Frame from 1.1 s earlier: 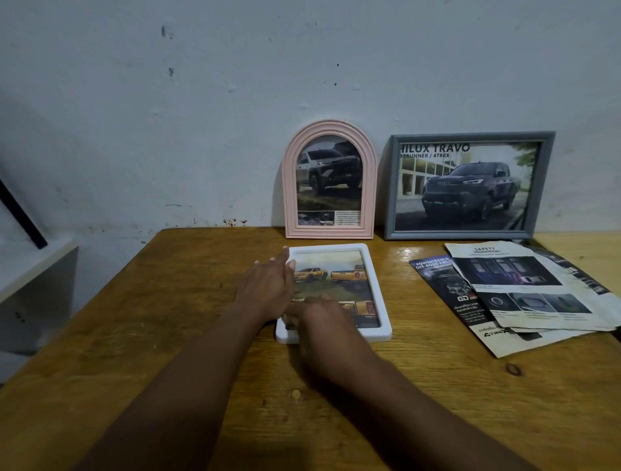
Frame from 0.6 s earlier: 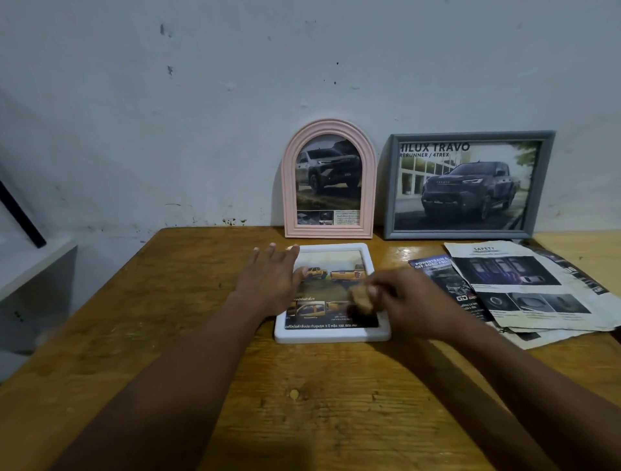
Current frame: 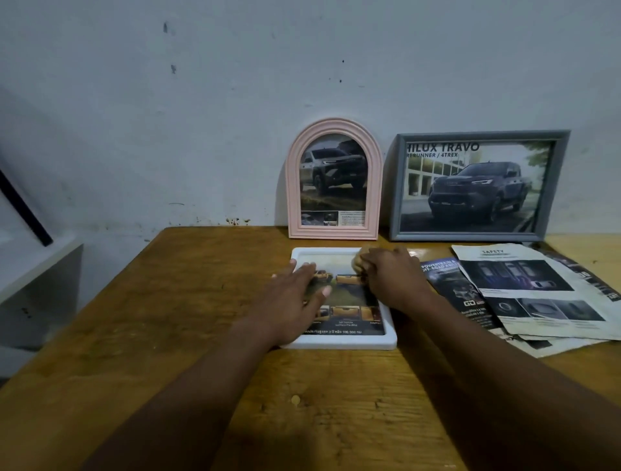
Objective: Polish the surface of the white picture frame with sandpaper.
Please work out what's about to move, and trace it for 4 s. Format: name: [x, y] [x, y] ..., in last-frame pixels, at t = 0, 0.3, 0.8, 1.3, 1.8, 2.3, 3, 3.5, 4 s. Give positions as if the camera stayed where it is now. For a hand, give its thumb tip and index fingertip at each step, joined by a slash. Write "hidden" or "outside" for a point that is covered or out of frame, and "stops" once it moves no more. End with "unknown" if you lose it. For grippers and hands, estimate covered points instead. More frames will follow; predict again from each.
brown sandpaper piece: [361, 261] [375, 305] [308, 333] [329, 356] [307, 303] [317, 263] [340, 257] [368, 283] [420, 346]
left hand: [327, 287]/[317, 261] [329, 288]/[312, 262] [298, 267]/[303, 261] [342, 339]/[343, 310] [305, 288]/[299, 267] [312, 251]/[307, 230] [307, 280]/[304, 231] [313, 275]/[312, 233] [305, 269]/[292, 250]
right hand: [369, 266]/[365, 264] [380, 307]/[373, 305] [316, 329]/[305, 316] [356, 289]/[361, 275] [351, 296]/[353, 284] [352, 289]/[360, 270] [348, 275]/[342, 252] [381, 278]/[372, 283] [411, 322]/[402, 314]

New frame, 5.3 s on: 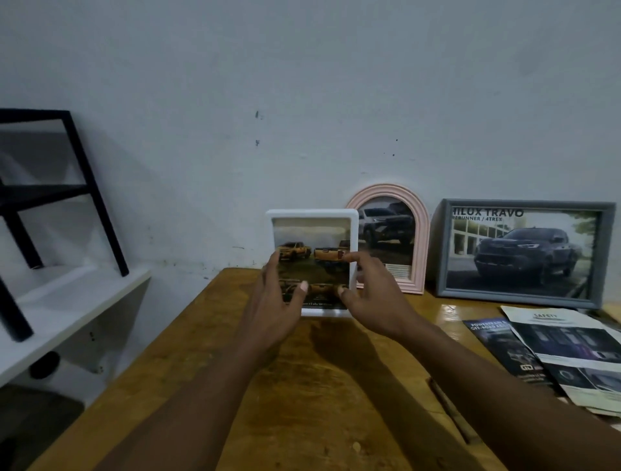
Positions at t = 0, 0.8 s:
white picture frame: [313, 262] [291, 241]
left hand: [306, 281]/[278, 246] [285, 257]/[262, 232]
right hand: [337, 289]/[342, 254] [310, 268]/[313, 241]

